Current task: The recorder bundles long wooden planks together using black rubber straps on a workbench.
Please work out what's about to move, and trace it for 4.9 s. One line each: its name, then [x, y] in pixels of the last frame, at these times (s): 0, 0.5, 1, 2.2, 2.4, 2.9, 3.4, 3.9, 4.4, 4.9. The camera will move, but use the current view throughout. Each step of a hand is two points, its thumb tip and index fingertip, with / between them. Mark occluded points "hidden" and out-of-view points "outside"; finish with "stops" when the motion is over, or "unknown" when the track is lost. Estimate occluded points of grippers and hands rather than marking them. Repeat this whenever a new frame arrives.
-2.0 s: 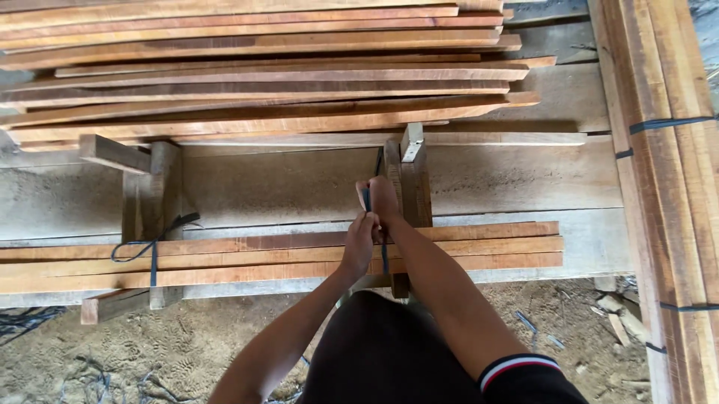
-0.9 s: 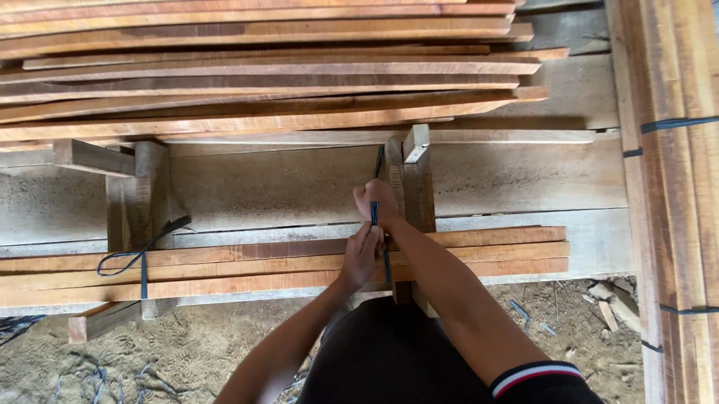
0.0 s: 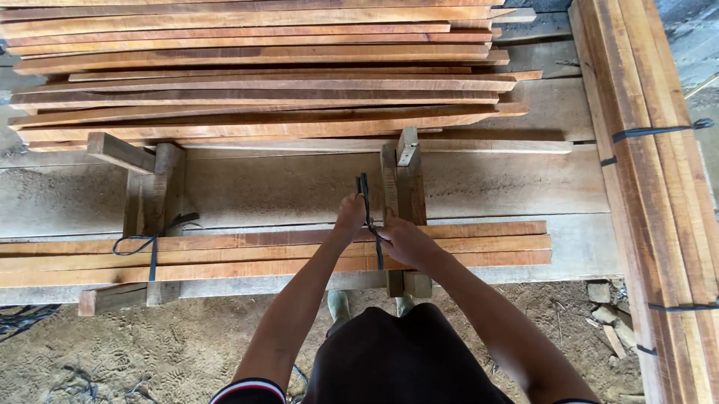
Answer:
left hand: [364, 197]/[370, 205] [362, 224]/[358, 236] [369, 221]/[372, 223] [378, 220]/[378, 213] [380, 226]/[377, 218] [380, 222]/[376, 220] [379, 222]/[375, 220] [380, 223]/[374, 218] [377, 231]/[364, 226] [375, 226]/[356, 227]
right hand: [383, 241]/[377, 233] [381, 238]/[375, 227] [380, 239]/[373, 229] [401, 215]/[393, 199] [392, 209]/[384, 179] [371, 203]/[367, 180] [382, 231]/[374, 214] [381, 228]/[374, 217] [382, 229]/[377, 219] [379, 222]/[376, 221]

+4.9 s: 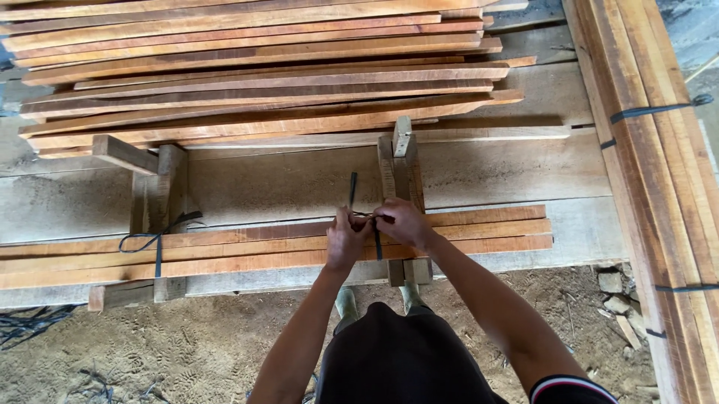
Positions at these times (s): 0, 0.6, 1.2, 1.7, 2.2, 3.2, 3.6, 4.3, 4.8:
left hand: [372, 222]/[353, 223] [370, 221]/[361, 217] [375, 222]/[371, 217] [371, 222]/[366, 222] [372, 225]/[371, 232] [371, 222]/[366, 238] [367, 226]/[364, 240] [290, 225]/[278, 232] [285, 225]/[270, 220]
right hand: [375, 217]/[373, 217] [373, 211]/[383, 220] [374, 207]/[373, 218] [364, 199]/[374, 203] [359, 190]/[371, 190] [363, 191]/[362, 192] [368, 191]/[362, 181] [346, 205]/[359, 222] [341, 232]/[356, 219]

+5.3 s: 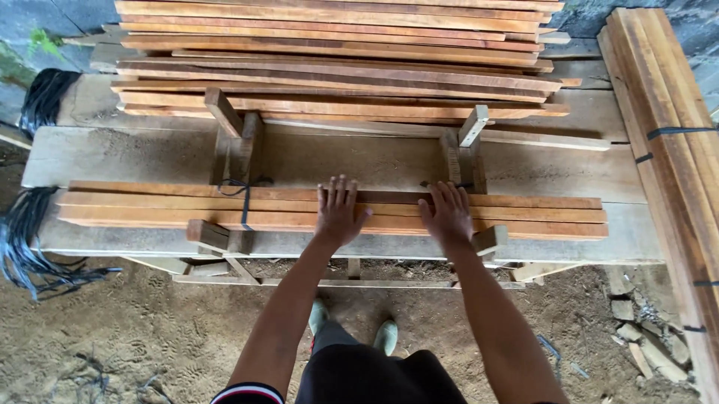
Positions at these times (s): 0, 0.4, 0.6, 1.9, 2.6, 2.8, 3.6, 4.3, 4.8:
bundle of long wooden planks: [346, 212] [341, 214] [345, 214] [343, 207] [341, 191] [339, 177] [342, 180] stops
black rubber strap: [463, 189] [463, 189] [463, 189] [463, 189] [457, 194] [452, 178] stops
left hand: [369, 210]/[353, 181] [298, 197]/[288, 199] [301, 194]/[291, 196] [323, 227]/[310, 182] [314, 186]/[311, 176] [305, 170]/[300, 154] [337, 199]/[340, 163] [321, 197]/[319, 164] [349, 202]/[341, 167]
right hand: [420, 201]/[430, 185] [407, 200]/[430, 194] [379, 198]/[402, 197] [366, 232]/[379, 183] [372, 193]/[383, 177] [379, 181]/[390, 156] [362, 198]/[362, 163] [380, 198]/[386, 166] [374, 195]/[390, 166]

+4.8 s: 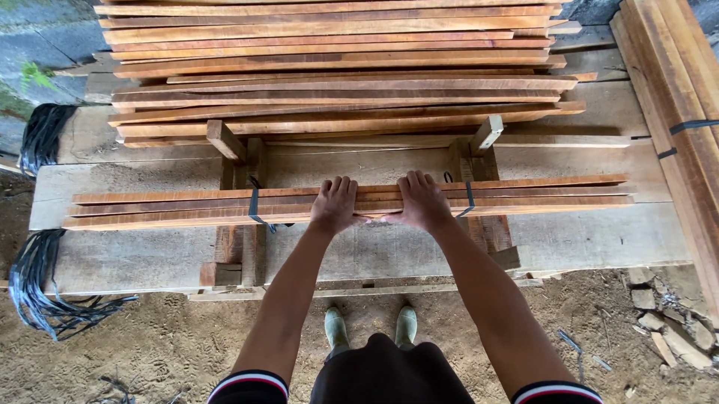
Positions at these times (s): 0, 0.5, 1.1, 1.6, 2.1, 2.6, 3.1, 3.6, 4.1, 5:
black rubber strap: [470, 195] [465, 196] [461, 194] [446, 229] [448, 180] [452, 191] [452, 190] [449, 177] [461, 198] [440, 232]
left hand: [361, 223]/[350, 189] [363, 222]/[349, 189] [364, 221]/[354, 188] [402, 225]/[393, 192] [507, 219]/[490, 184] [507, 209]/[495, 181] [506, 206]/[497, 178] [496, 212]/[491, 177] [421, 219]/[397, 188] [359, 227]/[347, 192]
right hand: [387, 216]/[402, 186] [387, 219]/[401, 185] [395, 218]/[395, 187] [442, 220]/[431, 186] [557, 213]/[557, 175] [555, 209]/[563, 180] [557, 211]/[555, 180] [558, 209]/[557, 179] [550, 210]/[557, 175] [425, 222]/[435, 190]

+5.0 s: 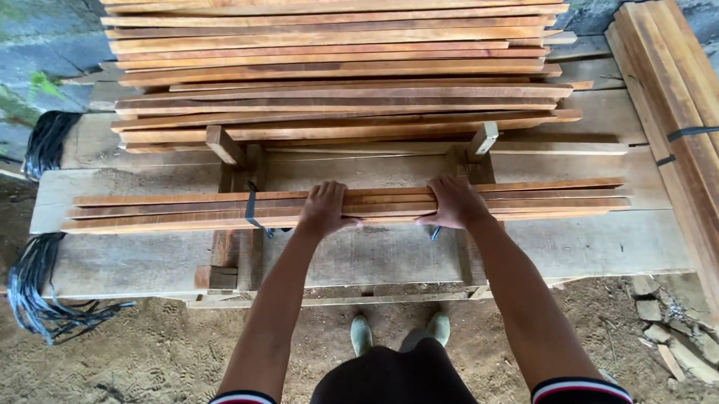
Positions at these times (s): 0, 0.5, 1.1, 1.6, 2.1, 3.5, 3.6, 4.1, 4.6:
bundle of long wooden planks: [352, 206] [352, 207] [351, 206] [348, 198] [352, 202] [337, 208] [340, 211] [338, 208] [327, 216]
black rubber strap: [436, 231] [466, 200] [465, 198] [461, 192] [456, 195] [402, 200] [407, 205] [407, 202] [384, 213]
left hand: [355, 224]/[344, 190] [354, 223]/[341, 191] [357, 220]/[340, 189] [348, 218]/[340, 184] [247, 225]/[240, 185] [218, 225]/[191, 198] [218, 225]/[192, 197] [208, 232]/[191, 198] [171, 215]/[167, 192]
right hand: [421, 220]/[431, 189] [387, 221]/[401, 191] [385, 217]/[401, 189] [384, 214]/[396, 185] [334, 221]/[353, 190] [263, 228]/[285, 197] [262, 227]/[283, 197] [255, 226]/[270, 195] [192, 230]/[218, 193]

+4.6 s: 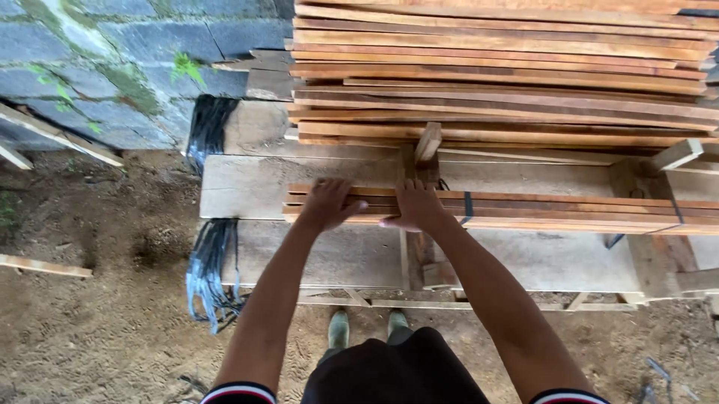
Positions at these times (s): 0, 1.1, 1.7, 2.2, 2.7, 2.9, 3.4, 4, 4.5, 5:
bundle of long wooden planks: [565, 213] [550, 217] [549, 209] [553, 207] [566, 215] [566, 218] [554, 208] [549, 206] [545, 208] [534, 212]
black rubber strap: [677, 212] [650, 219] [639, 201] [647, 204] [674, 215] [688, 220] [680, 207] [674, 204] [676, 207] [662, 211]
left hand: [361, 207]/[351, 184] [273, 185]/[297, 177] [271, 198]/[286, 186] [284, 190]/[294, 187] [326, 189]/[316, 190] [380, 199]/[365, 195] [459, 229]/[453, 189] [460, 222]/[448, 188] [462, 225]/[450, 192] [508, 229]/[494, 200]
right hand: [381, 224]/[399, 187] [320, 227]/[347, 191] [319, 221]/[343, 188] [319, 221]/[345, 191] [358, 227]/[361, 189] [411, 227]/[411, 191] [528, 229]/[538, 200] [522, 228]/[538, 198] [525, 228]/[541, 197] [550, 231]/[558, 199]

